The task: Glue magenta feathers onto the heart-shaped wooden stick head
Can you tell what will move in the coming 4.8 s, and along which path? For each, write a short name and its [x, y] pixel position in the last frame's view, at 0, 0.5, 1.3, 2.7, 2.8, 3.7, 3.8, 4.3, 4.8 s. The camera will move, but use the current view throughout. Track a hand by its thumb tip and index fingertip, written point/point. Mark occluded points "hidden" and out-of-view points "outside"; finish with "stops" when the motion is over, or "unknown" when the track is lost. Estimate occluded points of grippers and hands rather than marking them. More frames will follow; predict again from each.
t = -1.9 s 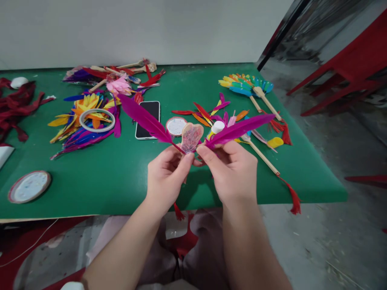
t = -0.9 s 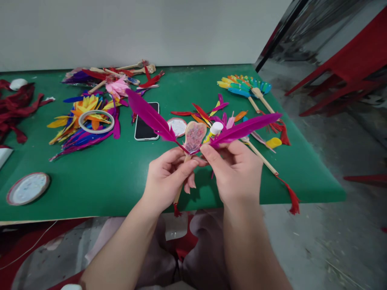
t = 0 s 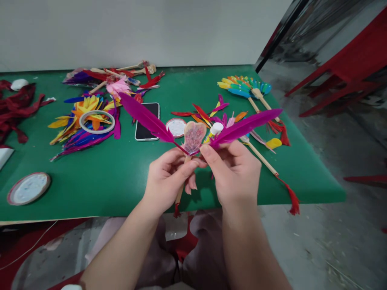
heart-headed wooden stick with two magenta feathers and red tassel: [193, 143] [189, 140] [194, 142] [176, 135] [175, 134] [176, 135] [176, 134] [178, 134] [188, 140]
left hand: [198, 160]/[198, 161] [193, 157]/[193, 146] [199, 161]/[198, 149] [186, 151]/[182, 144] [185, 149]/[181, 144] [184, 149]/[181, 143] [185, 149]/[181, 144] [186, 145]/[181, 147] [192, 152]/[187, 156]
right hand: [201, 145]/[205, 151] [194, 151]/[198, 147] [194, 153]/[198, 148] [208, 151]/[214, 131] [210, 155]/[218, 133] [206, 146]/[215, 136] [203, 146]/[211, 139] [201, 138]/[199, 140] [195, 141]/[199, 146]

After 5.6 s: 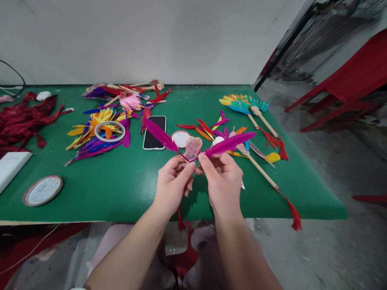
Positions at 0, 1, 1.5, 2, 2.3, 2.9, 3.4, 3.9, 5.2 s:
heart-headed wooden stick with two magenta feathers and red tassel: [192, 152] [191, 150] [191, 151] [190, 152] [197, 155] stops
left hand: [196, 162]/[192, 168] [194, 160]/[194, 161] [193, 161]/[193, 164] [191, 163]/[189, 171] [193, 167]/[190, 178] [193, 171]/[192, 171] [193, 171]/[191, 173] [192, 170]/[191, 173] [192, 169]/[193, 170]
right hand: [200, 154]/[203, 159] [200, 152]/[199, 155] [196, 155]/[197, 154] [189, 200]/[199, 218] [186, 200]/[201, 219] [186, 197]/[199, 214] [184, 195]/[197, 213] stops

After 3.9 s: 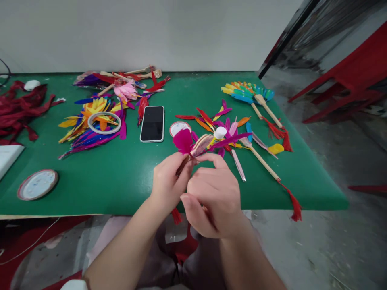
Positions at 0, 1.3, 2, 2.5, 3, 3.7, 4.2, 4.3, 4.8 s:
left hand: [192, 162]/[191, 166] [192, 161]/[193, 162] [191, 159]/[189, 170] [191, 159]/[190, 168] [190, 159]/[186, 172] [196, 156]/[197, 164] [201, 163]/[200, 166] [200, 163]/[200, 166] [203, 164]/[204, 163]
right hand: [182, 190]/[198, 209] [184, 188]/[198, 210] [186, 189]/[203, 215] [185, 189]/[202, 213] [185, 189]/[196, 212] [199, 184]/[204, 208] [191, 184]/[198, 206] [193, 184]/[200, 207] [195, 182]/[202, 206]

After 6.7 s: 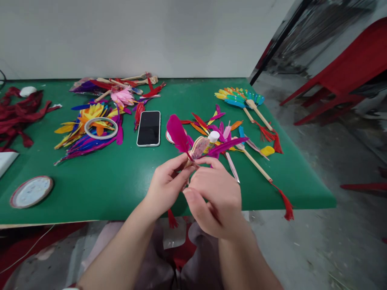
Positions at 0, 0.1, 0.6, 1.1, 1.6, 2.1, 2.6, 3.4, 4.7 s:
heart-headed wooden stick with two magenta feathers and red tassel: [198, 150] [198, 150] [197, 150] [187, 144] [175, 139] [165, 134] [163, 134] [178, 133] [192, 145]
left hand: [196, 170]/[198, 169] [196, 169]/[198, 165] [195, 166]/[198, 159] [188, 160]/[191, 159] [177, 160]/[182, 157] [173, 151]/[164, 143] [173, 150]/[165, 148] [179, 151]/[183, 148] [190, 159]/[190, 158]

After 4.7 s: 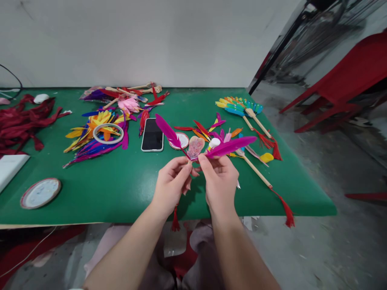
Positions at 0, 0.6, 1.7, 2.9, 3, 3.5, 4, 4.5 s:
heart-headed wooden stick with two magenta feathers and red tassel: [195, 151] [175, 140] [174, 140] [182, 147] [183, 148] [191, 153] stops
left hand: [193, 164]/[192, 163] [177, 155]/[175, 154] [166, 150]/[161, 143] [176, 155]/[173, 150] [178, 156]/[175, 151] [178, 156]/[177, 151] stops
right hand: [200, 154]/[200, 154] [179, 165]/[177, 168] [175, 170]/[171, 163] [183, 161]/[183, 156] [183, 160]/[185, 155] [185, 161]/[187, 161] [186, 162]/[186, 162] [187, 161]/[187, 165]

